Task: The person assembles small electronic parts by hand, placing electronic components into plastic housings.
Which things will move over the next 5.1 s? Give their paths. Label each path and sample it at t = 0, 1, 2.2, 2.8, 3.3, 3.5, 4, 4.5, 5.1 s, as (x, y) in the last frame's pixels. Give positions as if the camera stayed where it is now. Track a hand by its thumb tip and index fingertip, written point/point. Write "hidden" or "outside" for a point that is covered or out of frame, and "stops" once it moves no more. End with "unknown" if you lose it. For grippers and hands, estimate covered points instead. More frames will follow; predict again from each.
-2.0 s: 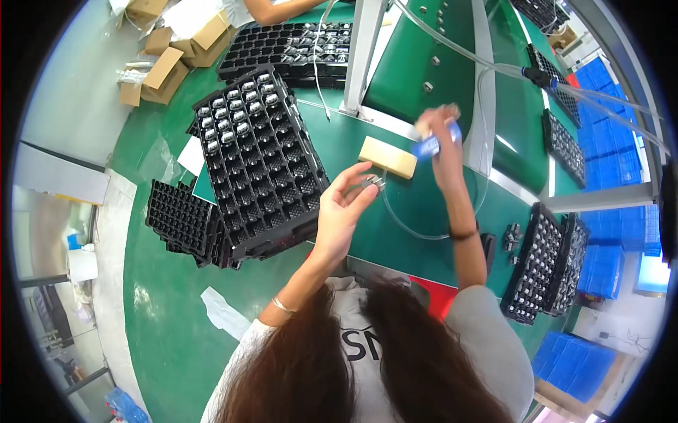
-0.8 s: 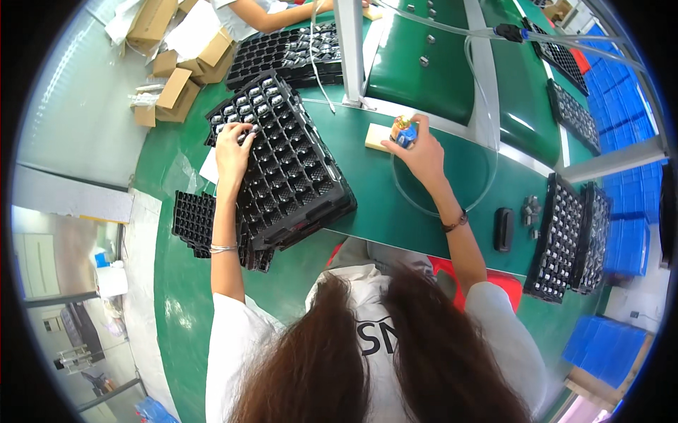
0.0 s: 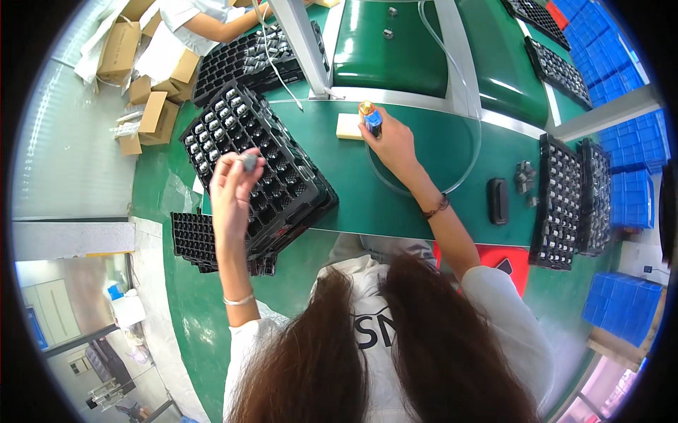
blue and amber hand tool: (371, 117) (398, 52) (384, 166) (377, 113) (375, 115) (381, 97) (404, 40) (389, 139) (384, 122)
small gray pronged component: (249, 162) (360, 187) (355, 181) hidden hidden hidden hidden hidden hidden
small gray pronged component: hidden hidden hidden hidden (206, 150) (293, 166) (355, 160) (363, 151) hidden
left hand: (238, 161)/(241, 157) (350, 187)/(360, 174) (364, 187)/(353, 160) (214, 161)/(209, 154) (200, 148)/(204, 147) (276, 159)/(291, 156) (350, 163)/(356, 149) (363, 160)/(362, 142) (267, 166)/(257, 148)
right hand: (362, 126)/(371, 109) (382, 55)/(393, 49) (368, 171)/(362, 160) (361, 121)/(375, 109) (366, 133)/(388, 104) (366, 99)/(379, 88) (392, 43)/(405, 39) (386, 124)/(373, 126) (376, 117)/(377, 112)

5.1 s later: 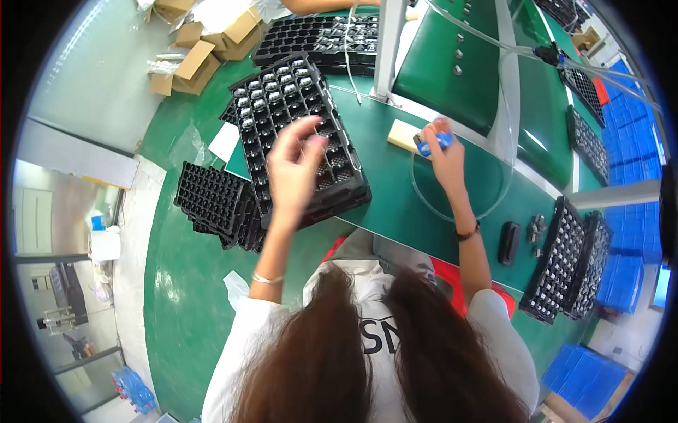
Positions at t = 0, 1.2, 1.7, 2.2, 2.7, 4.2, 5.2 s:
blue and amber hand tool: (433, 140) (440, 91) (464, 72) (435, 155) (425, 165) (422, 135) (424, 134)
small gray pronged component: hidden (374, 159) (397, 148) (405, 158) (396, 171) hidden hidden
small gray pronged component: hidden hidden hidden hidden hidden (310, 74) (414, 207)
left hand: (320, 142)/(314, 123) (363, 151)/(371, 146) (392, 149)/(397, 136) (407, 168)/(401, 144) (397, 180)/(390, 152) (303, 73)/(304, 72) (405, 205)/(409, 198)
right hand: (429, 132)/(429, 128) (427, 90)/(439, 86) (452, 69)/(464, 65) (430, 148)/(420, 141) (417, 158)/(406, 152) (407, 150)/(433, 129) (409, 137)/(424, 129)

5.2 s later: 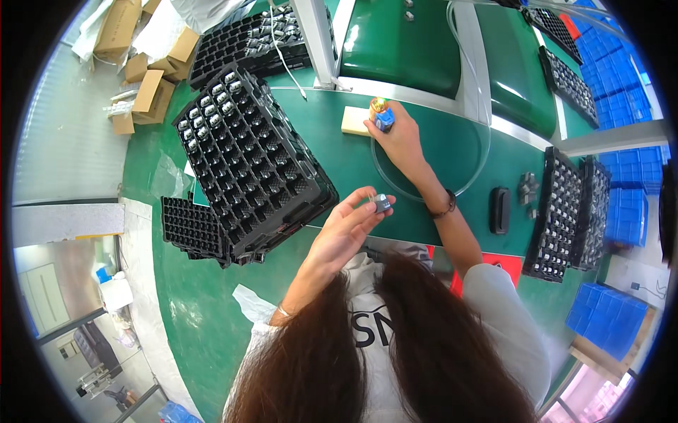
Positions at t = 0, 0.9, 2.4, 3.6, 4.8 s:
blue and amber hand tool: (382, 115) (424, 34) (383, 113) (413, 36) (399, 116)
small gray pronged component: hidden hidden (222, 112) (369, 175) hidden
left hand: (371, 205)/(375, 194) (373, 195)/(384, 184) (230, 116)/(223, 104) (359, 176)/(369, 165) (303, 144)/(289, 118)
right hand: (366, 122)/(381, 109) (406, 36)/(420, 32) (370, 118)/(380, 104) (399, 37)/(414, 33) (381, 119)/(382, 113)

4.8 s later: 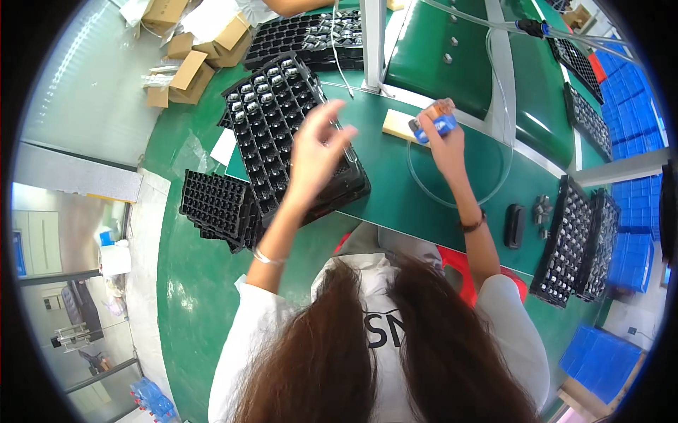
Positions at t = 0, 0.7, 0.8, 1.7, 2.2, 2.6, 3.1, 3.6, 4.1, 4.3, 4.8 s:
blue and amber hand tool: (434, 123) (413, 121) (414, 120) (418, 119) (456, 69) (453, 52) (459, 76) (436, 161) (429, 139) (422, 121) (413, 120)
small gray pronged component: hidden (257, 94) (273, 96) (417, 193) (437, 184) (551, 311) (472, 197) (404, 167) hidden hidden hidden
left hand: (349, 130)/(340, 106) (256, 89)/(256, 89) (266, 91)/(272, 92) (407, 191)/(414, 184) (430, 196)/(442, 177) (535, 366)/(578, 359) (464, 225)/(469, 170) (406, 177)/(395, 138) (358, 151)/(349, 122) (257, 113)/(252, 101) (247, 109)/(245, 106)
right hand: (419, 122)/(420, 119) (408, 144)/(432, 120) (409, 139)/(430, 116) (405, 123)/(417, 111) (437, 65)/(447, 64) (441, 51)/(452, 51) (451, 67)/(452, 66) (428, 158)/(419, 146) (419, 140)/(418, 128) (409, 122)/(420, 115) (412, 150)/(436, 125)

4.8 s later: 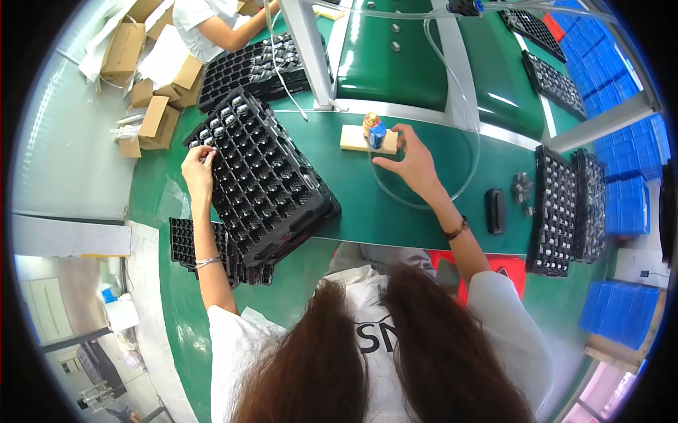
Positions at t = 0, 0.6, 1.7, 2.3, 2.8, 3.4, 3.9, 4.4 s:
blue and amber hand tool: (374, 130) (405, 63) (391, 163) (382, 126) (378, 129) (408, 58) (403, 91) (393, 171)
small gray pronged component: (208, 155) (286, 175) (367, 174) hidden hidden hidden hidden hidden
small gray pronged component: hidden hidden hidden hidden (241, 106) (240, 98) (343, 151) (366, 179)
left hand: (213, 151)/(210, 148) (267, 171)/(286, 166) (366, 183)/(355, 153) (248, 116)/(242, 106) (241, 108)/(239, 104) (230, 99)/(235, 96) (337, 153)/(340, 138) (370, 184)/(359, 154)
right hand: (378, 161)/(398, 130) (391, 64)/(401, 60) (381, 160)/(372, 152) (370, 130)/(378, 120) (368, 158)/(390, 124) (392, 61)/(404, 56) (393, 80)/(387, 80) (378, 175)/(371, 158)

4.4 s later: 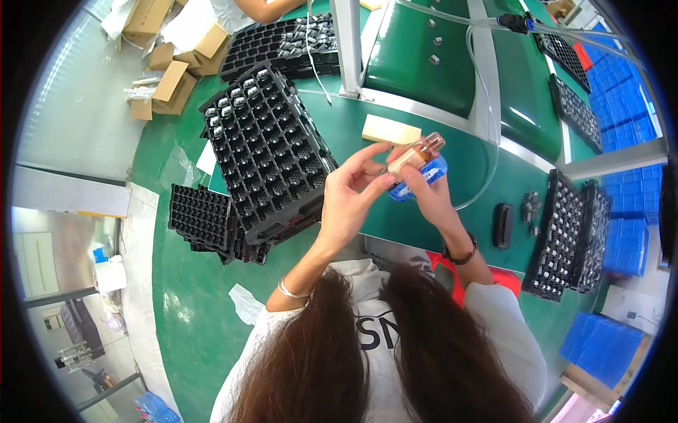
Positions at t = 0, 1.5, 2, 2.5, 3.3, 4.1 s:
blue and amber hand tool: (417, 169) (399, 123) (398, 124) (404, 108) (430, 103) (415, 148)
small gray pronged component: hidden (243, 152) (338, 199) (379, 198) (387, 159) (389, 153)
left hand: (392, 178)/(385, 146) (230, 152)/(236, 145) (323, 190)/(336, 187) (366, 189)/(381, 183) (380, 159)/(387, 148) (376, 175)/(359, 144)
right hand: (403, 171)/(396, 152) (390, 131)/(401, 121) (390, 132)/(400, 124) (391, 107)/(403, 96) (420, 94)/(414, 89) (402, 147)/(401, 135)

